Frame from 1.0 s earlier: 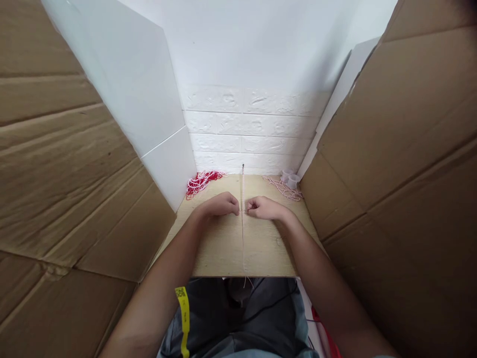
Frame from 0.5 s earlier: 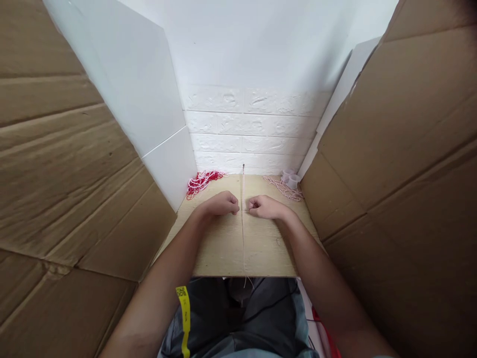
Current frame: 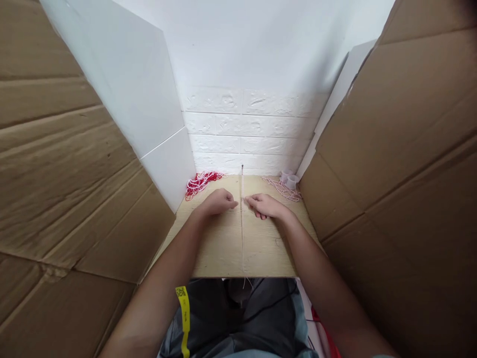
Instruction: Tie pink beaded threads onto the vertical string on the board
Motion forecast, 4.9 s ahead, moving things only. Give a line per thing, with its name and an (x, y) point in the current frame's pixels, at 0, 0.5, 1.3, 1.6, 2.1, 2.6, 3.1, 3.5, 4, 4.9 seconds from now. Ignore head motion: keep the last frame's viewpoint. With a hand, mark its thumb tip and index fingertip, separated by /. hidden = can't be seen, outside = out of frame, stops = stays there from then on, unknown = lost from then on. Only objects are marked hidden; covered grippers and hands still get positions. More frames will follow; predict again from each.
thin pink beaded thread: (241, 209) (243, 208) (245, 205) (244, 203) (245, 198) (250, 193) (262, 186) (262, 187) (252, 209) (264, 211)
left hand: (237, 205)/(230, 210) (237, 209)/(229, 211) (248, 211)/(245, 206) (250, 201)/(244, 199) (246, 197)/(242, 199) (245, 193)/(234, 199) (244, 188)/(230, 201) (243, 193)/(231, 206) (238, 217)/(230, 218) (262, 220)/(269, 208)
right hand: (244, 199)/(253, 209) (255, 189)/(261, 200) (246, 191)/(247, 197) (245, 192)/(243, 191) (249, 201)/(243, 187) (260, 191)/(254, 181) (291, 177)/(291, 165) (289, 173)/(284, 169) (264, 200)/(261, 197) (257, 192)/(256, 189)

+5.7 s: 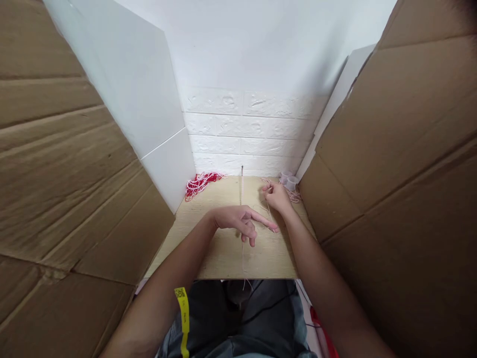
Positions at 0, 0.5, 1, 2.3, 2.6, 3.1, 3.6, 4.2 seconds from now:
thin pink beaded thread: (268, 214) (262, 212) (254, 210) (258, 211) stops
left hand: (257, 241)/(276, 231) (251, 205)/(262, 204) (247, 196)/(252, 202) (247, 205)/(250, 210) (248, 205)/(250, 210) (249, 207)/(251, 212) stops
right hand: (266, 195)/(263, 192) (260, 186)/(258, 189) (258, 201)/(248, 191) (262, 193)/(261, 195) stops

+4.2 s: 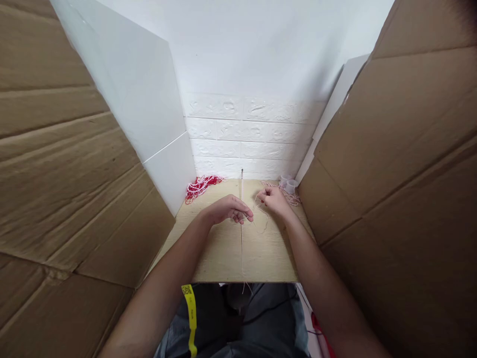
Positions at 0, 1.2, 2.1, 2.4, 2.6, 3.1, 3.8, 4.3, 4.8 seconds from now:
thin pink beaded thread: (258, 215) (259, 217) (256, 219) (253, 223) (250, 223) (247, 224) (246, 223) (243, 220) (241, 218)
left hand: (251, 212)/(252, 218) (251, 208)/(252, 214) (240, 193)/(239, 200) (244, 205)/(235, 213) (241, 213)/(234, 219) (237, 224)/(240, 223) (236, 223)/(235, 227) (233, 216)/(232, 218) (221, 201)/(221, 198)
right hand: (261, 197)/(260, 199) (261, 192)/(257, 190) (250, 211)/(251, 213) (257, 228)/(258, 228) (256, 231)/(258, 230) (250, 225)/(251, 225) (248, 225)/(248, 224) stops

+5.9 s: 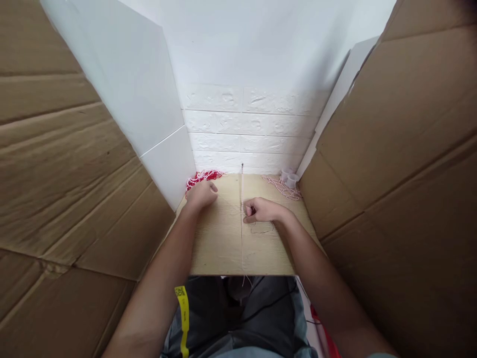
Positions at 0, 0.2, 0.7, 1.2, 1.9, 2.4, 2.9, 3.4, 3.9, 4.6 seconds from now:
left hand: (213, 198)/(216, 193) (232, 207)/(234, 205) (236, 212)/(237, 214) (220, 201)/(218, 203) (231, 205)/(224, 205) (228, 205)/(222, 203) (231, 214)/(228, 210) (232, 219)/(230, 214) (234, 223)/(234, 218) (231, 222)/(230, 221)
right hand: (246, 223)/(252, 217) (247, 223)/(251, 217) (246, 223)/(251, 217) (246, 222)/(252, 216) (248, 221)/(250, 215) (256, 204)/(263, 208) (248, 215)/(248, 210) (251, 218)/(250, 214) (249, 221)/(249, 218) (254, 223)/(255, 220)

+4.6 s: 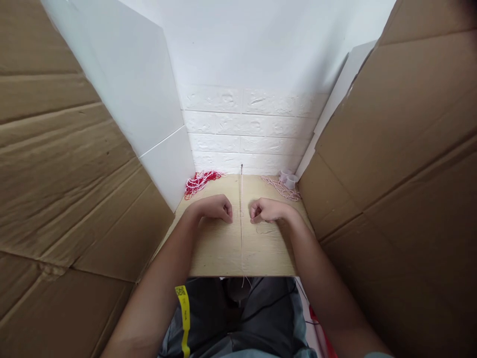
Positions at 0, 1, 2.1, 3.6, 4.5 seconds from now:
thin pink beaded thread: (242, 218) (243, 216) (243, 214) (241, 209) (241, 208)
left hand: (231, 223)/(229, 221) (239, 216)/(234, 218) (234, 212)/(231, 217) (235, 193)/(230, 204) (231, 195)/(230, 204)
right hand: (254, 224)/(255, 221) (248, 222)/(248, 217) (248, 216)/(249, 216) (244, 197)/(249, 206) (252, 189)/(257, 196)

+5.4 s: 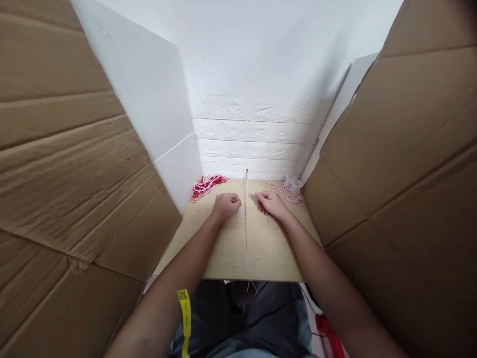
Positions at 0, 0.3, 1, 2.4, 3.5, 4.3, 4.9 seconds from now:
thin pink beaded thread: (247, 212) (247, 212) (245, 212) (247, 205) (254, 199) (271, 205) (253, 214)
left hand: (238, 203)/(239, 207) (242, 206)/(244, 209) (240, 214)/(241, 212) (255, 204)/(248, 203) (249, 199)/(243, 208) (249, 210)/(240, 219) (249, 212)/(240, 220)
right hand: (255, 194)/(259, 205) (256, 194)/(256, 202) (253, 204)/(249, 192) (246, 203)/(242, 190) (262, 200)/(253, 189) (283, 193)/(279, 190) (264, 218)/(263, 215)

